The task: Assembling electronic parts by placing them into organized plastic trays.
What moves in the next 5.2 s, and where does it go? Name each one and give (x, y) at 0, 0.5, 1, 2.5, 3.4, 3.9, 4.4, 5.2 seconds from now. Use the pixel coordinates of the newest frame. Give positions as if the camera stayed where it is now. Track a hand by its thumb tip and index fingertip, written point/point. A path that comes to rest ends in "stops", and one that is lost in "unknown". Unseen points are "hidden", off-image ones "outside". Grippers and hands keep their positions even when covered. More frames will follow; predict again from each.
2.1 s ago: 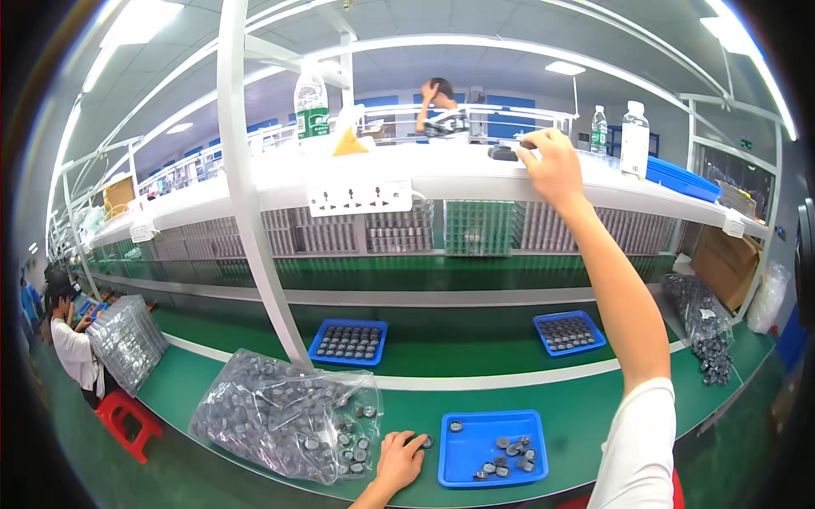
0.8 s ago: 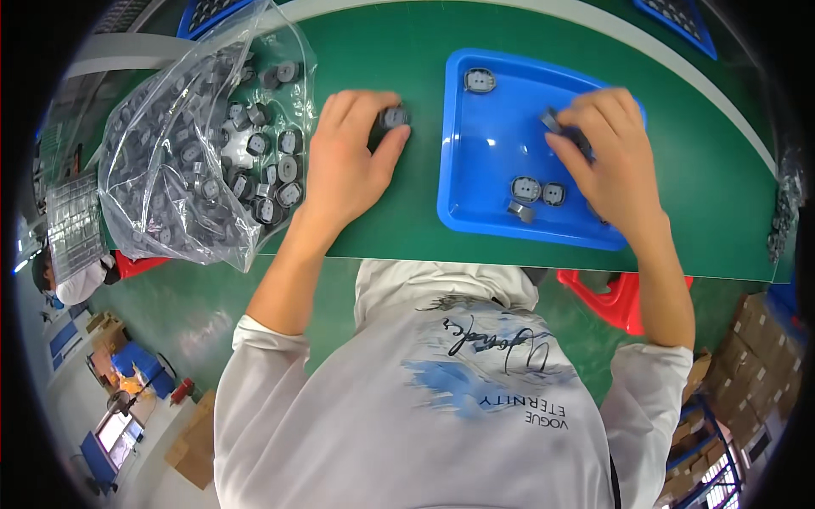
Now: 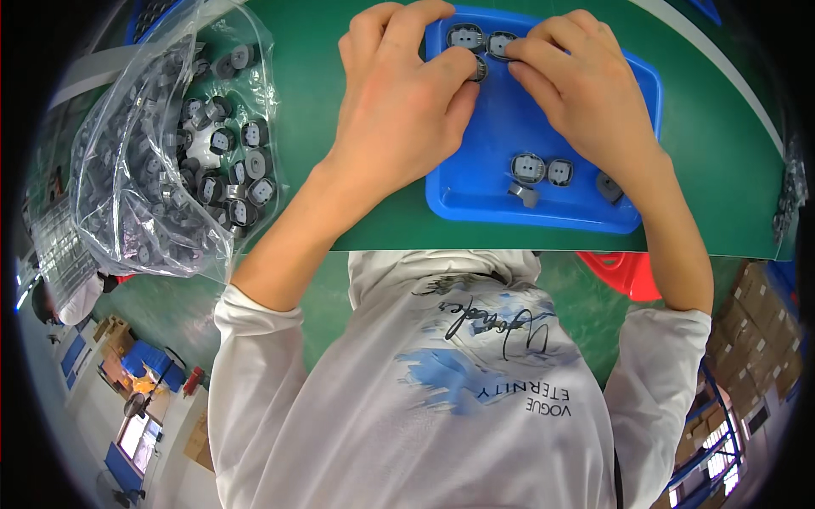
gray round plastic part: hidden (580, 109) (530, 91) hidden hidden hidden hidden (492, 69)
gray round plastic part: (527, 167) (527, 167) (527, 167) hidden hidden (540, 53) stops
gray round plastic part: (559, 172) (559, 172) (559, 172) (588, 83) (572, 63) stops
left hand: (463, 83)/(468, 64) (455, 84)/(467, 49) (500, 102)/(512, 84) (560, 92)/(555, 86) (547, 73)/(541, 63) (567, 68)/(562, 54) (566, 123)/(584, 110) (556, 138)/(581, 126)
right hand: (526, 73)/(534, 67) (593, 120)/(590, 85) (532, 112)/(543, 87) (598, 96)/(604, 78) (585, 81)/(593, 76) (617, 122)/(617, 85) (634, 126)/(629, 89) (624, 114)/(619, 89)

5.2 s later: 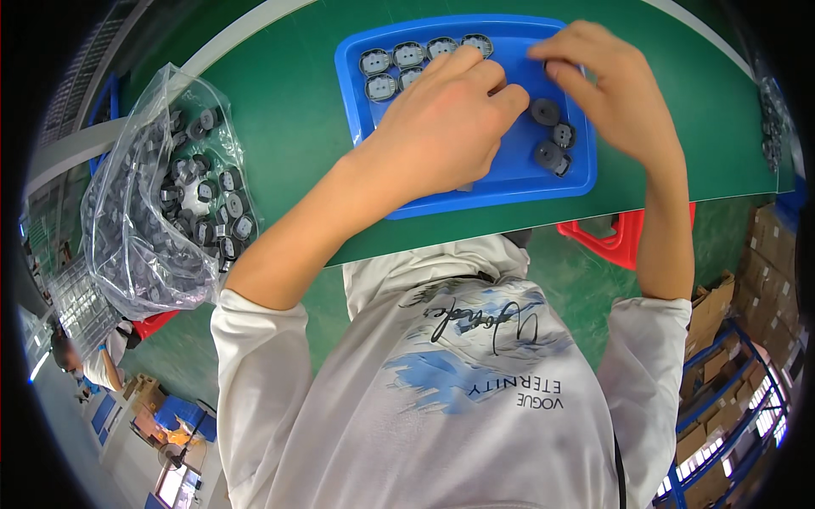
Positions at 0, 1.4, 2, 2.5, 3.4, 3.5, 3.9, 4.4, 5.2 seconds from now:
gray round plastic part: hidden (497, 118) hidden hidden hidden hidden hidden (511, 46) (511, 46)
gray round plastic part: (545, 112) (545, 112) (545, 112) (545, 112) (581, 77) (565, 79) (561, 80) (478, 97) (446, 75)
left hand: (489, 123)/(508, 105) (484, 115)/(502, 93) (519, 81)/(521, 72) (517, 70)/(519, 63) (531, 54)/(533, 20) (537, 57)/(540, 22) (535, 48)/(529, 11) (360, 315)/(361, 309) (357, 258)/(348, 257)
right hand: (550, 79)/(538, 58) (561, 71)/(550, 51) (565, 71)/(553, 48) (561, 85)/(559, 54) (574, 96)/(595, 89) (564, 97)/(584, 90) (565, 100)/(576, 87) (494, 120)/(494, 99) (537, 57)/(535, 35)

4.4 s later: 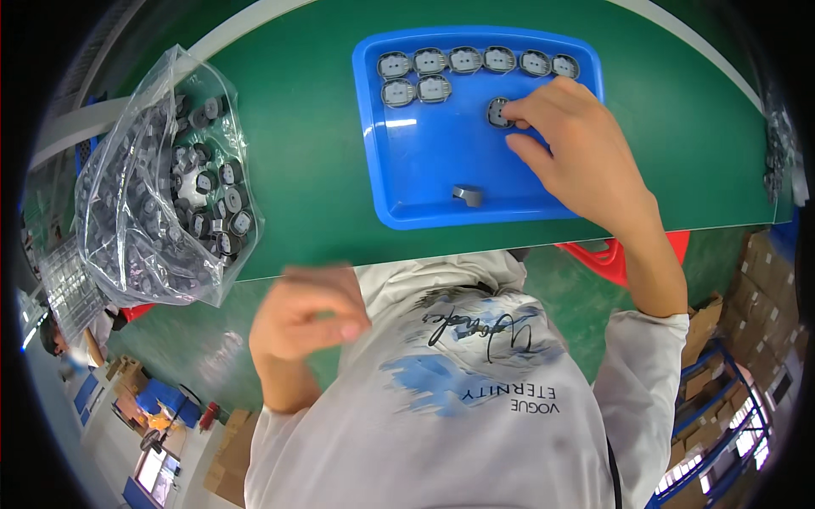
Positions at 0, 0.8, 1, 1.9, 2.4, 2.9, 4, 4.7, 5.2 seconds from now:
gray round plastic part: (467, 196) (467, 196) (467, 196) (448, 189) (437, 163) (411, 150) hidden hidden hidden
gray round plastic part: (500, 112) (471, 87) stops
gray round plastic part: (562, 180) (562, 180) (562, 180) (562, 180) (549, 160) (535, 141) (509, 150) (541, 97) (533, 89)
left hand: (359, 323)/(359, 316) (351, 255)/(343, 253) (342, 268)/(335, 264) (426, 189)/(435, 171) (413, 180)/(432, 151) (442, 181)/(454, 149) (462, 168)/(471, 151) (510, 116)/(507, 105) (474, 109)/(479, 88)
right hand: (512, 137)/(514, 116) (564, 79)/(566, 57) (576, 87)/(573, 68) (583, 122)/(581, 96) (520, 175)/(516, 150) (512, 149)/(519, 133) (526, 152)/(526, 123) (555, 110)/(546, 89) (552, 98)/(548, 76)

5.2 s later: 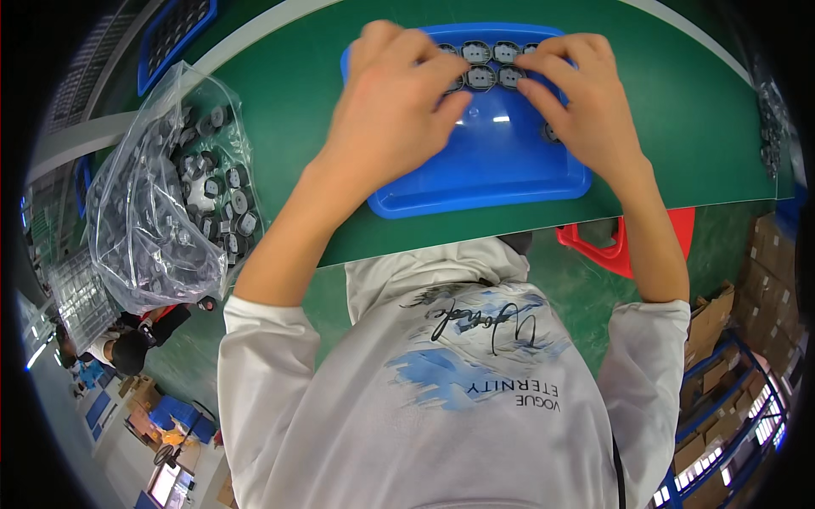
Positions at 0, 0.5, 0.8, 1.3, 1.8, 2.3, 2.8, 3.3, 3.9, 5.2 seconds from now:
gray round plastic part: (550, 131) (550, 131) (555, 122) (543, 90) (547, 93) (548, 88) (546, 81) stops
left hand: (456, 101)/(458, 81) (403, 144)/(399, 116) (414, 148)/(419, 128) (400, 147)/(408, 125) (520, 93)/(518, 81) (515, 83)/(501, 76) (482, 97)/(493, 70) (383, 114)/(374, 91) (392, 160)/(386, 126) (395, 148)/(396, 126)
right hand: (531, 85)/(524, 65) (546, 87)/(549, 61) (559, 130)/(560, 105) (550, 106)/(556, 87) (550, 110)/(557, 102) (557, 103)/(559, 95) (553, 98)/(551, 88) (552, 96)/(551, 87) (542, 87)/(541, 54) (528, 94)/(527, 85)

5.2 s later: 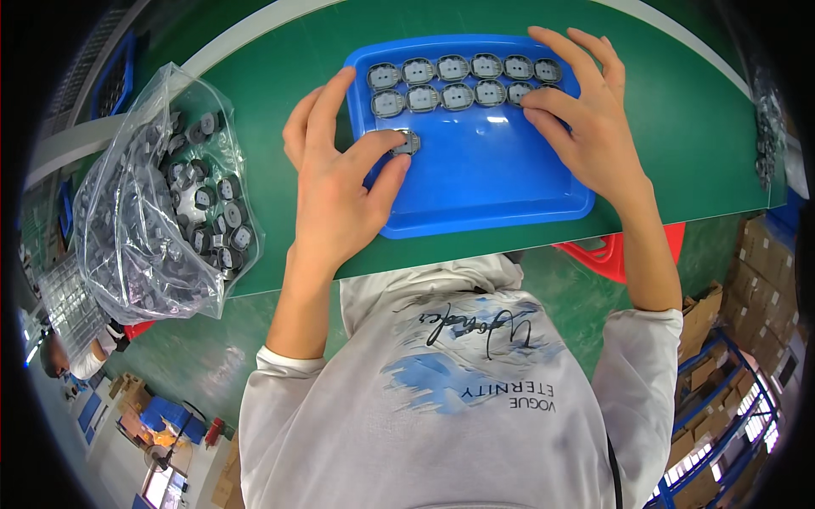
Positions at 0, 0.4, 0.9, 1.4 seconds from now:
left hand: (396, 161)/(399, 140) (387, 156)/(388, 135) (388, 150)/(388, 135) (381, 151)/(378, 131)
right hand: (534, 110)/(534, 101) (520, 107)/(517, 93) (511, 101)/(511, 87) (588, 124)/(603, 90)

